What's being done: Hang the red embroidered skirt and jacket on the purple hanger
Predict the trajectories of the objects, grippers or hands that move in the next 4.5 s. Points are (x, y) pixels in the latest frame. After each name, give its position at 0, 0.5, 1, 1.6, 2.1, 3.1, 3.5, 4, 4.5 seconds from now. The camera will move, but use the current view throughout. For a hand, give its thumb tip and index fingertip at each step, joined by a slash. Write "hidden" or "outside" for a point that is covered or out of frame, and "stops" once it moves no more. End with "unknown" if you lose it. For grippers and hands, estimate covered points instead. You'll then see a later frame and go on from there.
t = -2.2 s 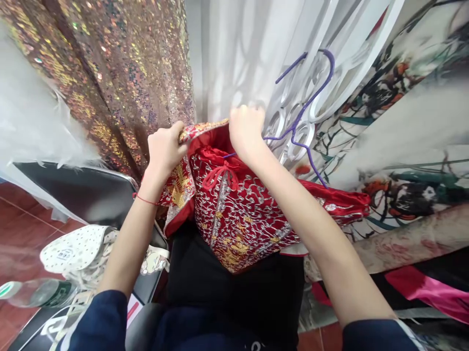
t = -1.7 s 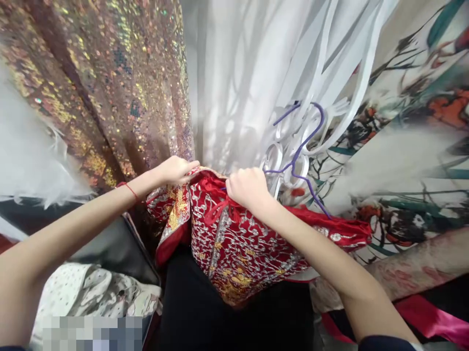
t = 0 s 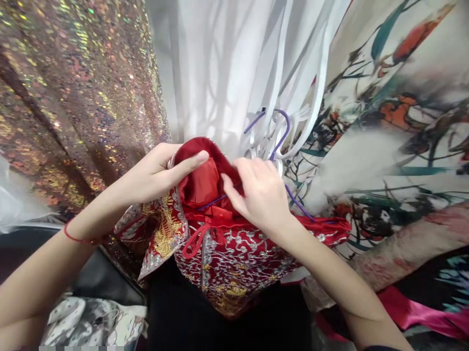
red and gold embroidered jacket: (167, 216) (193, 235) (198, 219) (179, 205) (195, 190) (212, 232) (213, 220) (212, 222) (209, 219)
left hand: (209, 156)/(206, 176) (255, 165)/(244, 185) (214, 213)/(204, 202) (162, 215)/(161, 213) (165, 191)/(166, 192) (220, 267)/(222, 259) (274, 246)/(267, 234) (301, 212)/(292, 218) (298, 212)/(289, 218)
right hand: (227, 172)/(228, 172) (285, 205)/(280, 210) (295, 202)/(280, 202) (288, 215)/(272, 209) (298, 228)/(282, 224) (346, 233)/(362, 251) (351, 258)/(357, 260) (345, 253)/(335, 249) (342, 274)/(329, 264)

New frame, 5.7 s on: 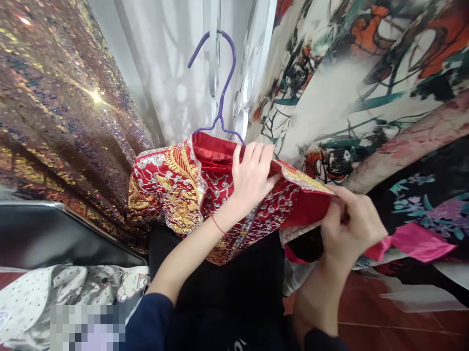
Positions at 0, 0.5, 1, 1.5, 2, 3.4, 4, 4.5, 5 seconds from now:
red and gold embroidered jacket: (187, 185) (197, 184) (235, 187) (227, 189) (221, 185) (213, 187) (219, 199) (211, 195) (219, 191)
left hand: (278, 167)/(275, 151) (255, 191)/(253, 166) (241, 184)/(247, 163) (223, 188)/(218, 169) (195, 189)/(194, 196) (202, 165)/(203, 167) (149, 160)/(147, 163) (158, 166)/(150, 161) (180, 227)/(169, 225)
right hand: (328, 199)/(317, 188) (274, 221)/(282, 219) (245, 234)/(244, 229) (228, 225)/(225, 234) (222, 189)/(220, 195) (206, 173)/(205, 174) (274, 158)/(282, 167) (265, 155)/(268, 150) (237, 220)/(243, 211)

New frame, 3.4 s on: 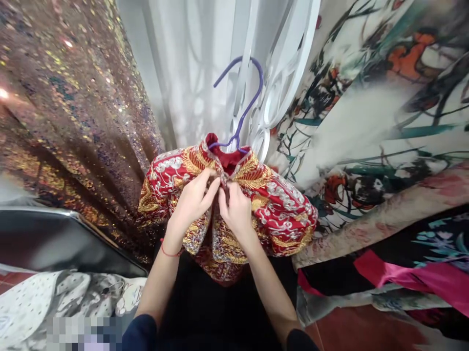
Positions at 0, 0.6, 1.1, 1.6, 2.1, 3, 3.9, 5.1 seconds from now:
red and gold embroidered jacket: (227, 205) (234, 219) (224, 212) (231, 206) (229, 188) (230, 199) (229, 204) (230, 205)
left hand: (218, 180)/(218, 183) (165, 174)/(162, 175) (173, 179)/(165, 173) (187, 240)/(176, 237) unknown
right hand: (221, 189)/(219, 189) (296, 180)/(303, 188) (284, 174)/(286, 167) (249, 240)/(256, 230) (230, 254)/(227, 252) (214, 277)/(218, 277) (210, 293)/(214, 292) (212, 291)/(217, 287)

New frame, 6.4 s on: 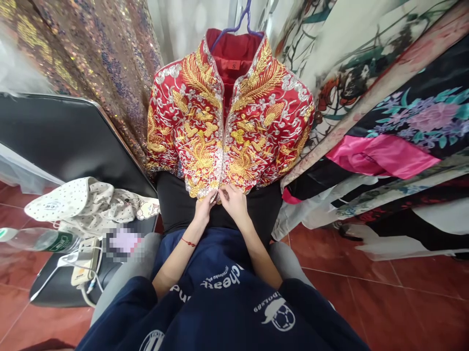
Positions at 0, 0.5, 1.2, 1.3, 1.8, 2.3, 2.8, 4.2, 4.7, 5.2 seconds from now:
red and gold embroidered jacket: (227, 122) (228, 124) (226, 124) (229, 123) (228, 124) (231, 128) (231, 120) (226, 126) (225, 130) (224, 139)
left hand: (217, 190)/(214, 189) (217, 190)/(214, 190) (217, 191)/(213, 192) (218, 192)/(214, 194) (214, 177)/(215, 175) (221, 180)/(222, 175) (220, 151)/(221, 147) (207, 50)/(206, 45) unknown
right hand: (219, 191)/(219, 193) (221, 184)/(217, 197) (215, 172)/(216, 181) (218, 162)/(217, 170) (215, 166)/(213, 176) (223, 151)/(219, 161) (220, 129)/(215, 140) (273, 63)/(275, 74) (291, 98)/(293, 103) (289, 91)/(298, 99)

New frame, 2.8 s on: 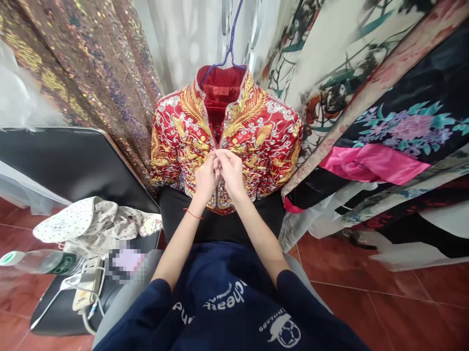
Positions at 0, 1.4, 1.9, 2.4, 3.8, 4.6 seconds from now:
red and gold embroidered jacket: (226, 138) (221, 144) (221, 148) (220, 156) (220, 145) (222, 150)
left hand: (218, 166)/(218, 162) (201, 83)/(200, 79) unknown
right hand: (216, 148)/(211, 158) (258, 90)/(263, 97) (278, 118)/(282, 121) (276, 112)/(286, 117) (242, 123)/(242, 122) (219, 133)/(216, 143)

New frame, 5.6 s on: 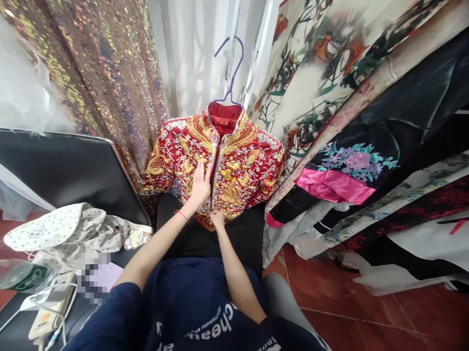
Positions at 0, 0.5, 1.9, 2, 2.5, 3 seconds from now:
red and gold embroidered jacket: (218, 164) (222, 166) (241, 175) (244, 177) (263, 179) hidden
left hand: (206, 182)/(209, 165) (181, 186)/(182, 182) (175, 100)/(174, 90) (199, 116)/(197, 111) (196, 115)/(196, 119) (197, 119)/(197, 119)
right hand: (207, 209)/(211, 208) (200, 192)/(203, 197) (234, 124)/(238, 127) (240, 122)/(238, 131) (277, 131)/(277, 136) unknown

